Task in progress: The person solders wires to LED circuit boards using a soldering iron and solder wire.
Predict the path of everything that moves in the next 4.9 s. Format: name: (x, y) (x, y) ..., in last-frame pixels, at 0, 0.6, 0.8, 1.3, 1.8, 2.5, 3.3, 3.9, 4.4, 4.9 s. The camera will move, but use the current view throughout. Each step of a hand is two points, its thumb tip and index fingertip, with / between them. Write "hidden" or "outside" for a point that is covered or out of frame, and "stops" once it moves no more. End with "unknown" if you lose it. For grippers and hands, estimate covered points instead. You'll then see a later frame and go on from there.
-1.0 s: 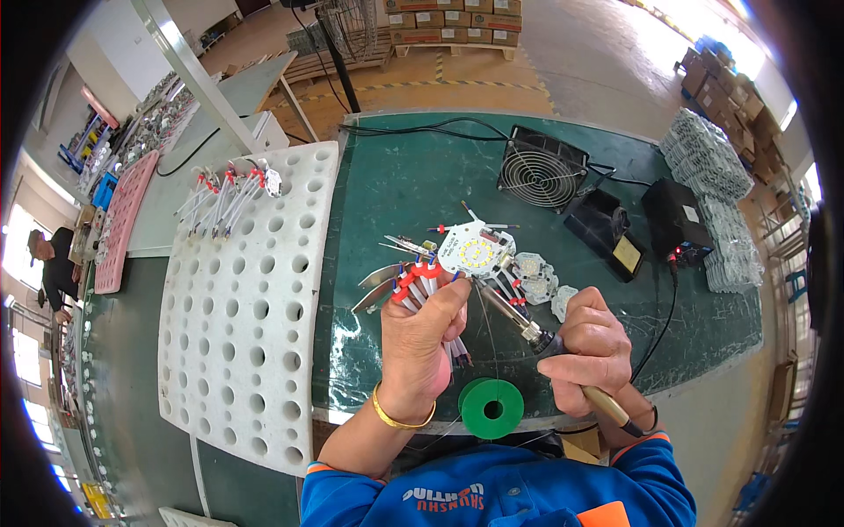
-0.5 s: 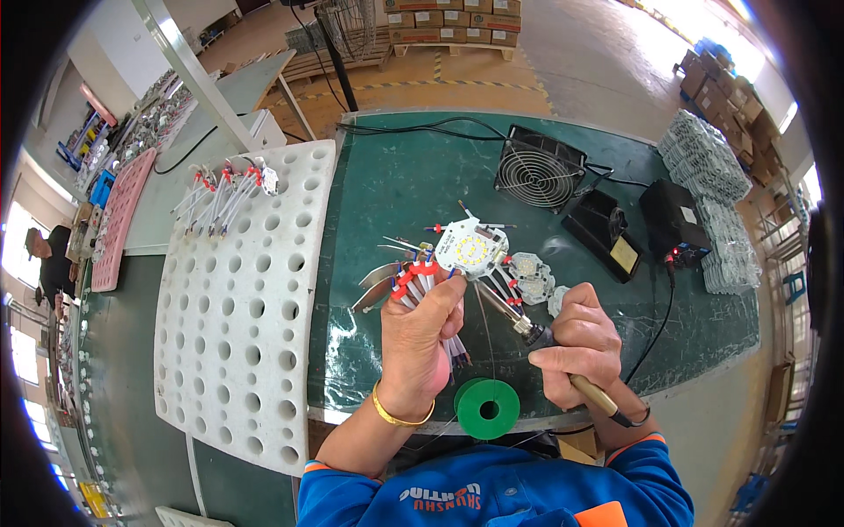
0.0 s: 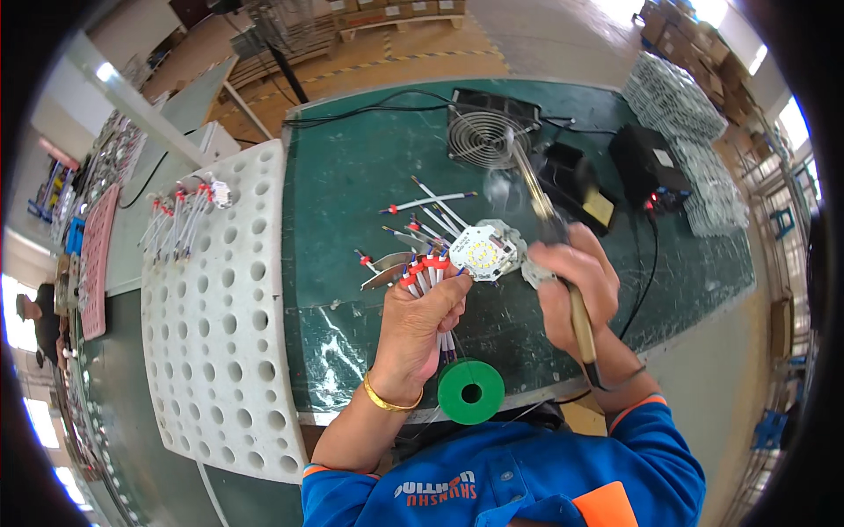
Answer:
soldering iron: (554, 235) (519, 241) (522, 242) (517, 251) (542, 267) (531, 336) (518, 332) (508, 260) (515, 262) (503, 264)
bunch of wired LED boards with red clips: (433, 269) (442, 270) (442, 269) (439, 271) (385, 263) (380, 283) (386, 280) (424, 280) (430, 279) (444, 294)
thin solder wire: (445, 321) (443, 324) (448, 325) (454, 327) (457, 319) (456, 331) (456, 330) (467, 337) (462, 338) (468, 349)
left hand: (462, 278)/(456, 274) (452, 273)/(465, 264) (455, 275)/(468, 263) (457, 277)/(466, 265) (419, 265)/(421, 248) (422, 290)/(412, 268) (426, 286)/(420, 269) (463, 284)/(459, 267) (461, 283)/(461, 280) (469, 288)/(481, 304)
right hand: (533, 275)/(542, 253) (501, 272)/(514, 262) (502, 270)/(519, 266) (492, 279)/(515, 276) (509, 310)/(534, 294) (545, 363)/(542, 348) (532, 343)/(525, 349) (493, 300)/(504, 285) (501, 292)/(517, 285) (494, 300)/(507, 288)

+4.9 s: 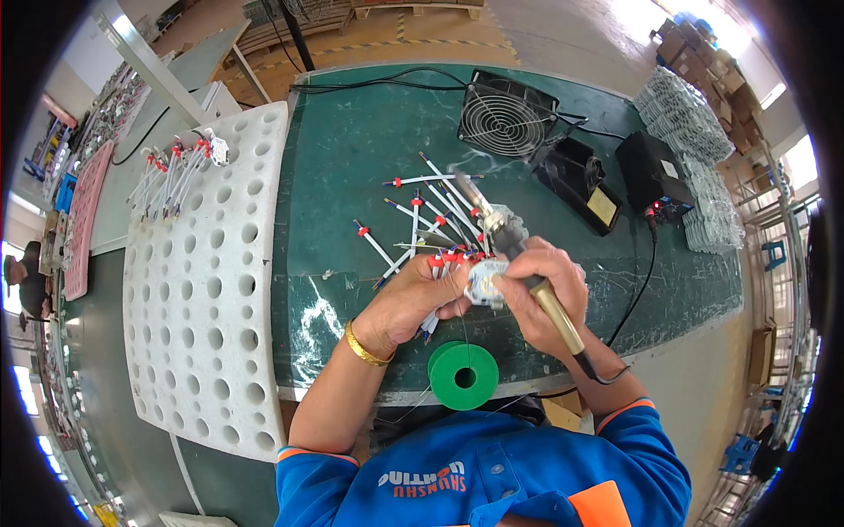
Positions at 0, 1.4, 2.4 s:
soldering iron: (510, 244) (518, 223) (538, 227)
bunch of wired LED boards with red clips: (448, 267) (219, 186) (226, 161)
white wire with red clip: (377, 248) (377, 248) (395, 255)
white LED board: (493, 221) (493, 221) (512, 240)
left hand: (472, 266)/(481, 284) (233, 189)/(229, 170) (365, 233)/(351, 230)
right hand: (497, 280)/(513, 268) (511, 251)/(513, 236) (500, 262)/(524, 248)

